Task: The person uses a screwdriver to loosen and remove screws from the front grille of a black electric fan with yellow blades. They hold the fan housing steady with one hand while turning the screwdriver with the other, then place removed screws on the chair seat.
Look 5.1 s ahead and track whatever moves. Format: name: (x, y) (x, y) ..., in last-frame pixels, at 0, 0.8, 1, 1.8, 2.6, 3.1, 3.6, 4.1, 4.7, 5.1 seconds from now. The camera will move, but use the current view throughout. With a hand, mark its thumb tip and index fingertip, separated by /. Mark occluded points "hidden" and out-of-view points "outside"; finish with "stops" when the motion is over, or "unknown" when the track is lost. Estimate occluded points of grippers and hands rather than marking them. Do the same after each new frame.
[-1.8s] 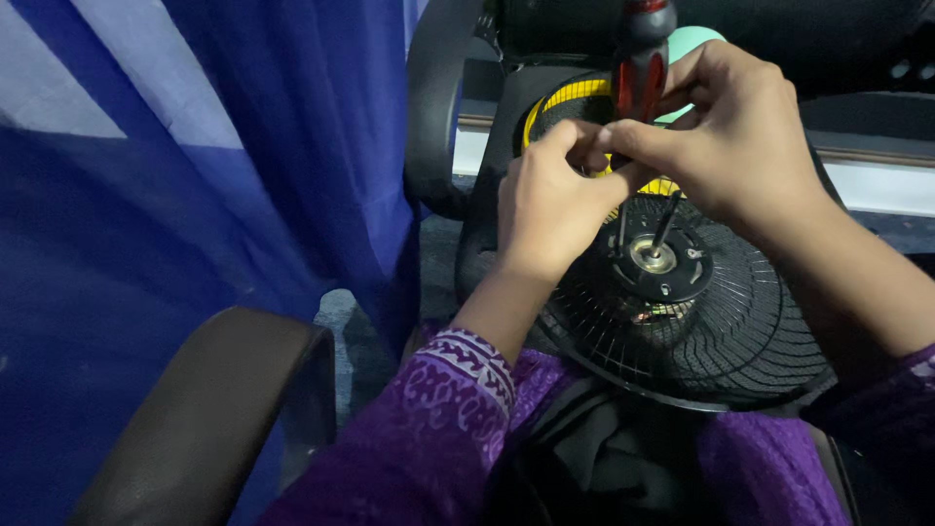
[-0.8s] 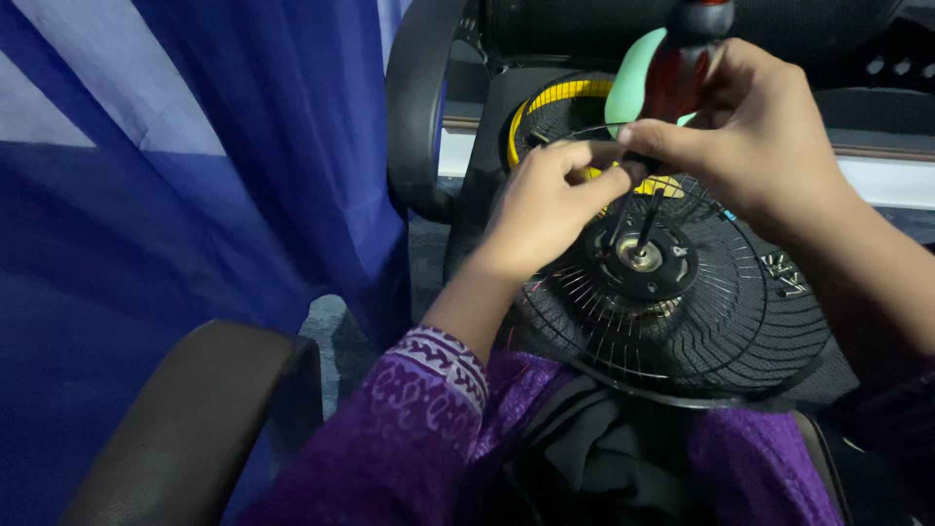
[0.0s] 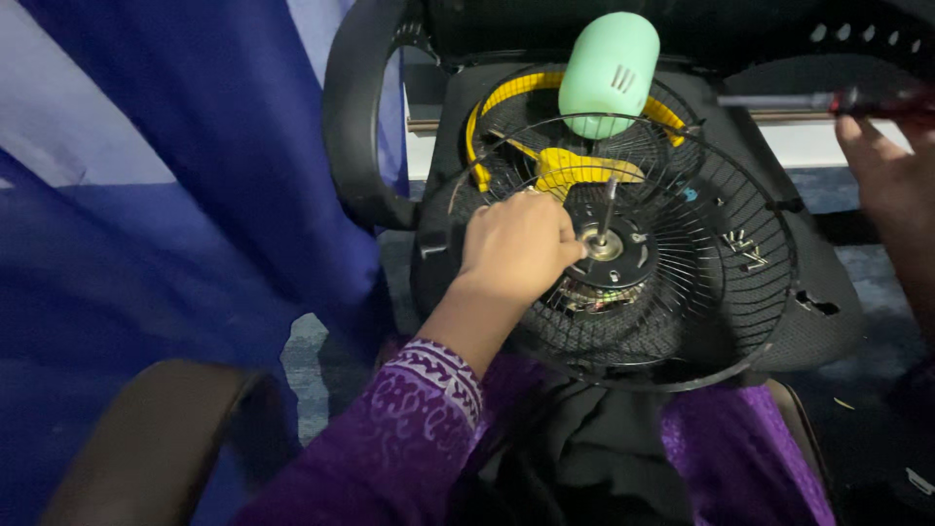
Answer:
red and black screwdriver: (855, 102) (816, 205) (809, 221) (797, 229) (796, 229) (798, 228) (779, 233) stops
left hand: (578, 252)/(564, 250) (562, 251)/(559, 203) (566, 251)/(560, 200) (570, 242)/(555, 238) (626, 319)/(585, 208) (621, 320)/(579, 210) (621, 321)/(575, 207) (621, 320)/(565, 204) (621, 324)/(574, 213) (625, 321)/(571, 216)
right hand: (842, 138)/(850, 116) (833, 216)/(831, 216) (806, 245)/(829, 243) (804, 262)/(826, 250) (811, 268)/(839, 256) (817, 267)/(844, 255) (853, 166)/(867, 144) (798, 244)/(796, 237) (730, 214)/(754, 213) (737, 216)/(755, 207)

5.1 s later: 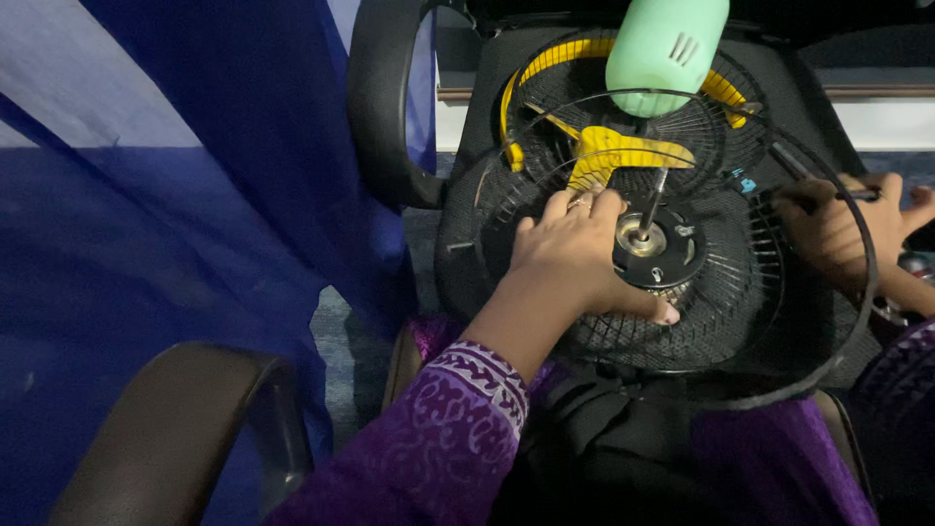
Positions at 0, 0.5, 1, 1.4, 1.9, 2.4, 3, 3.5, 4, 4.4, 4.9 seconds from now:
right hand: (791, 209)/(812, 200) (786, 202)/(821, 190) (798, 213)/(822, 196) (846, 208)/(864, 189) (811, 219)/(829, 208) (782, 211)/(802, 211) (739, 219)/(752, 193) (737, 211)/(758, 194) (778, 184)/(773, 178) (854, 174)/(832, 181) (837, 248)/(830, 245)

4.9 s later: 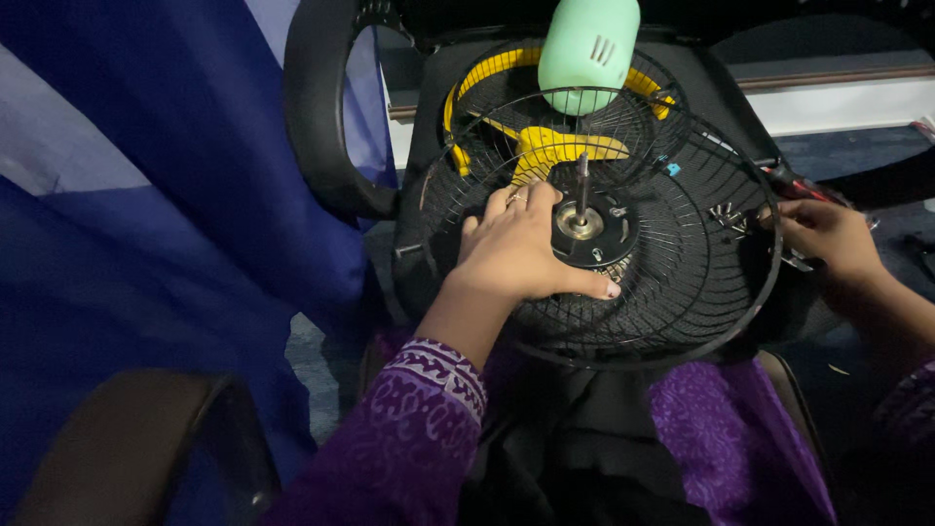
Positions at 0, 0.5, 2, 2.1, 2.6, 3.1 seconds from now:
right hand: (767, 218)/(762, 216) (761, 221)/(773, 214) (791, 208)/(797, 197) (784, 206)/(789, 198) (783, 214)/(789, 204) (843, 137)/(849, 128)

